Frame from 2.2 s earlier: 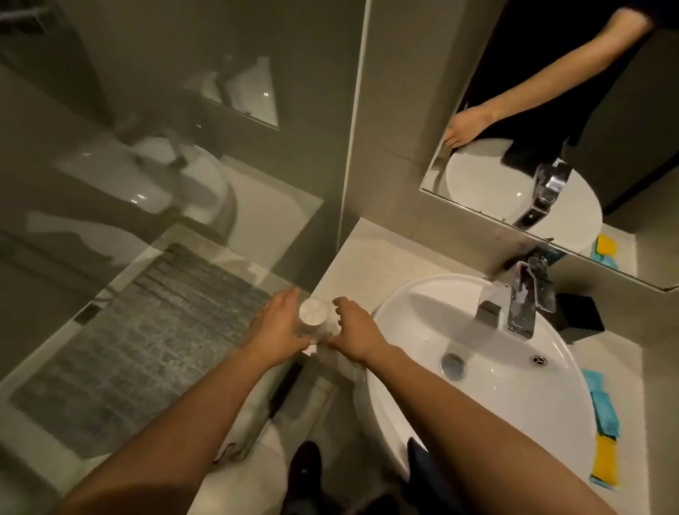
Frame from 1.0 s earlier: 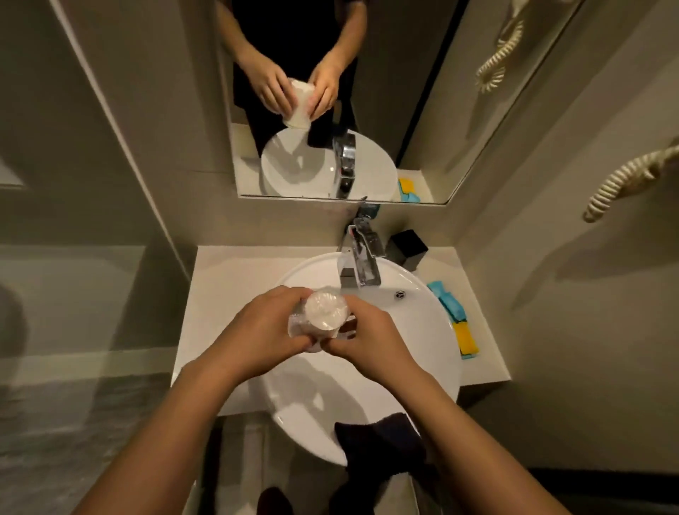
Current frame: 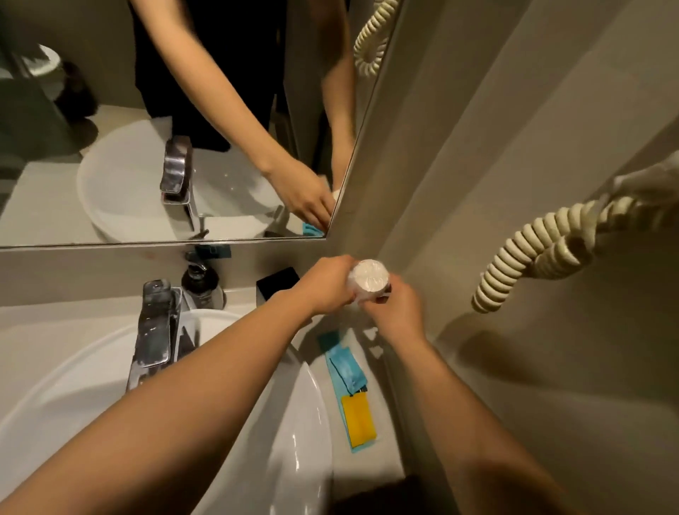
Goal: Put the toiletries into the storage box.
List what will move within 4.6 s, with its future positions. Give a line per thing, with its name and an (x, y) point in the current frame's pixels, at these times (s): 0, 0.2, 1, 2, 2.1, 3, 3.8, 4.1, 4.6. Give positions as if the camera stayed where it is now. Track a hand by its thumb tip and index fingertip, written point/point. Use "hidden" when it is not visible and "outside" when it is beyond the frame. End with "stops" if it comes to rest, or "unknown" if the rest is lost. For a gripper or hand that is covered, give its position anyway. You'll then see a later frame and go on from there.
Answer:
plastic-wrapped white cup: (368, 280) (364, 280) (357, 280) (349, 294) stops
long blue toothbrush packet: (336, 380) (336, 380) (336, 380) (336, 380) (336, 380) (340, 384) (330, 303) (292, 238) (278, 269)
left hand: (360, 295)/(357, 271) (353, 288)/(349, 280) (337, 287)/(337, 279) (276, 394)/(266, 365) (253, 403)/(240, 370) (261, 351)/(227, 321) stops
right hand: (356, 303)/(370, 277) (355, 301)/(366, 282) (351, 300)/(362, 297) (346, 375)/(358, 369) (340, 376)/(353, 363) (318, 350)/(335, 339) (344, 274)/(336, 268) (309, 218)/(298, 201) (283, 257)/(276, 249)

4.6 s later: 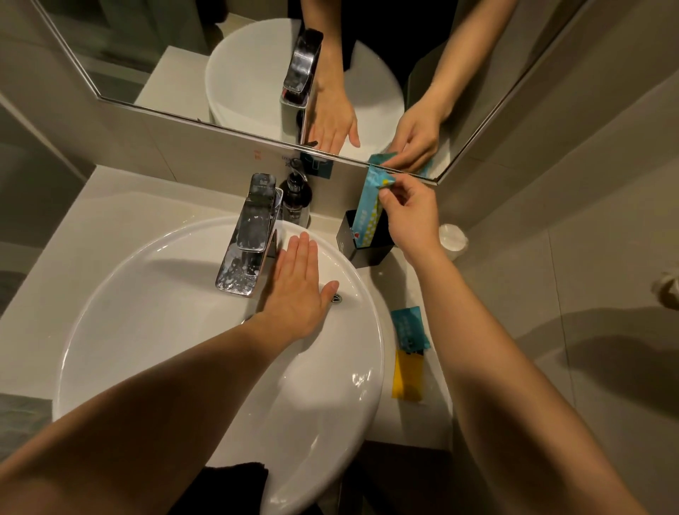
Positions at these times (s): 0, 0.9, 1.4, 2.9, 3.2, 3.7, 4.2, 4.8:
long white packet with black label: (418, 354) (418, 354) (424, 355) (397, 199) (402, 202) (408, 203) stops
small blue sachet: (410, 329) (410, 329) (410, 329) (410, 329) (410, 329) (410, 329) (393, 327) (386, 220)
right hand: (383, 191)/(378, 180) (431, 338)/(432, 341) (408, 345)/(423, 340) (394, 224)/(396, 228) (390, 228)/(397, 234) (415, 268)/(413, 265) (393, 319)/(407, 328) (390, 227)/(401, 223)

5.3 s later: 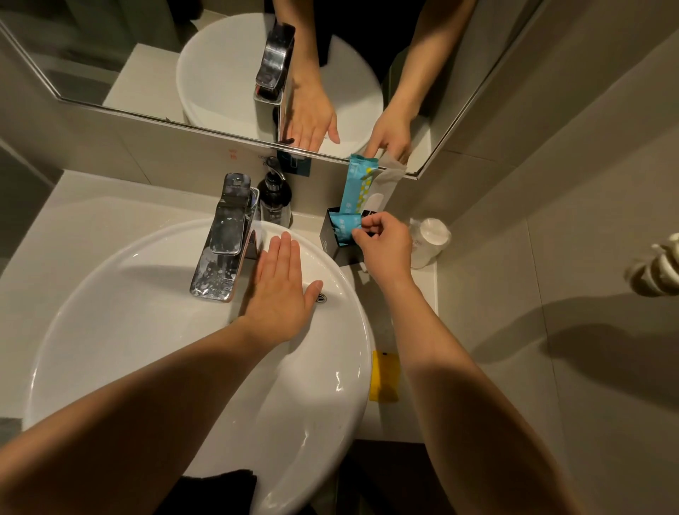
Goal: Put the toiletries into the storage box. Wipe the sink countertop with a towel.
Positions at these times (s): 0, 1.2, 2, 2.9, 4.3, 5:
small blue sachet: (346, 225) (349, 239) (349, 239) (349, 239) hidden hidden
small yellow sachet: (385, 377) (384, 379) (377, 209) (355, 230) stops
dark navy towel: (210, 494) (210, 494) (210, 494) (210, 494) (210, 494) (202, 510)
left hand: (319, 277)/(291, 237) (318, 279)/(290, 240) (318, 278)/(290, 238) (318, 279)/(290, 239) (170, 432)/(168, 392) (170, 481)/(158, 471)
right hand: (356, 230)/(361, 223) (393, 374)/(399, 381) (388, 215)/(394, 209) (376, 235)/(380, 228) (234, 465)/(275, 405) (235, 495)/(247, 489)

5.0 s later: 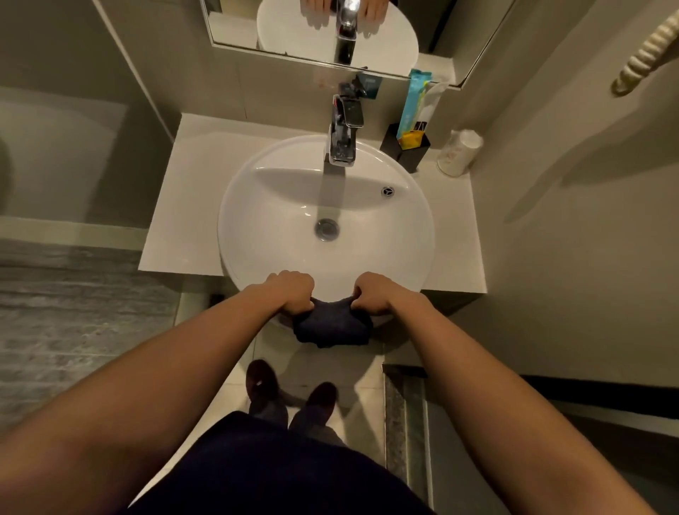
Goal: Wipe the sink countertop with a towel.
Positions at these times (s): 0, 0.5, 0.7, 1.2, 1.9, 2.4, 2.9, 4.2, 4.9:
dark navy towel: (332, 322) (327, 314) (305, 308) (177, 228) (170, 126) (203, 133) (205, 135) (181, 212) (139, 255)
left hand: (310, 302)/(299, 301) (295, 295)/(292, 296) (267, 287)/(265, 288) (127, 208)/(129, 206) (132, 96)/(136, 98) (187, 125)/(177, 117) (222, 127)/(183, 113) (195, 209)/(154, 195) (133, 257)/(132, 272)
right hand: (356, 306)/(361, 307) (356, 288)/(359, 287) (335, 276)/(338, 275) (220, 198)/(225, 197) (207, 106)/(207, 105) (232, 109)/(243, 113) (278, 152)/(312, 140) stops

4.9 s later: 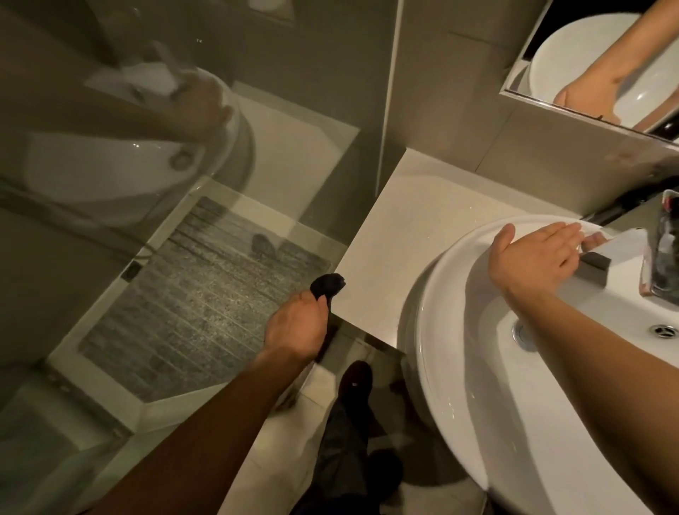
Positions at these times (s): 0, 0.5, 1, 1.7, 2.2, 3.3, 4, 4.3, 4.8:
dark navy towel: (325, 291) (424, 189) (459, 183) (435, 201) (395, 256) (414, 225) (512, 199) (491, 202) (438, 224)
left hand: (321, 294)/(311, 303) (418, 180)/(409, 193) (460, 191)/(472, 178) (436, 216)/(447, 205) (399, 279)/(409, 267) (402, 206)/(404, 230) (506, 219)/(514, 221) (486, 225)/(499, 220) (441, 246)/(454, 241)
right hand: (514, 230)/(569, 231) (512, 231)/(567, 230) (512, 232)/(567, 226) (515, 229)/(569, 225) (514, 231)/(569, 230) (511, 231)/(564, 231) (510, 232)/(566, 227) (512, 230)/(567, 226) (475, 245)/(512, 226)

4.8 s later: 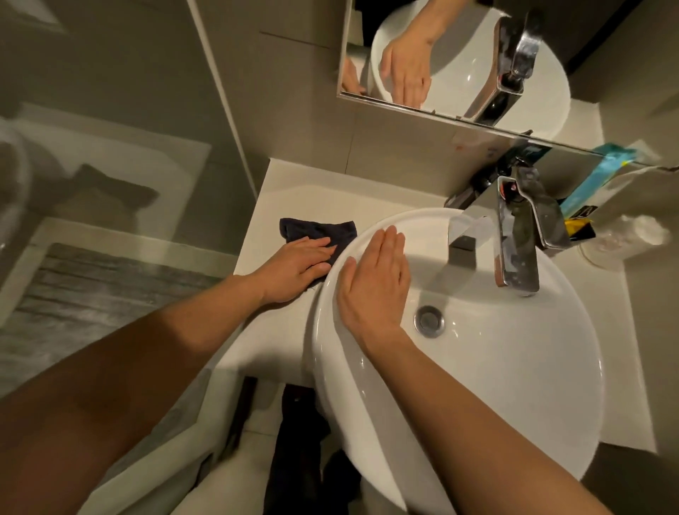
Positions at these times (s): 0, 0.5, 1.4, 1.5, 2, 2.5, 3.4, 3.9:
dark navy towel: (319, 240) (288, 297) (278, 388) (295, 422) (342, 452) (473, 501) outside outside
left hand: (327, 263)/(341, 252) (300, 323)/(308, 304) (296, 407)/(299, 390) (290, 417)/(289, 437) (283, 436)/(327, 402) (467, 474)/(457, 447) (428, 502)/(413, 488) outside/(456, 471)
right hand: (356, 259)/(387, 230) (350, 269)/(378, 239) (327, 331)/(346, 294) (327, 341)/(341, 304) (390, 428)/(347, 440) (508, 504)/(500, 490) (510, 507)/(514, 491) outside/(483, 472)

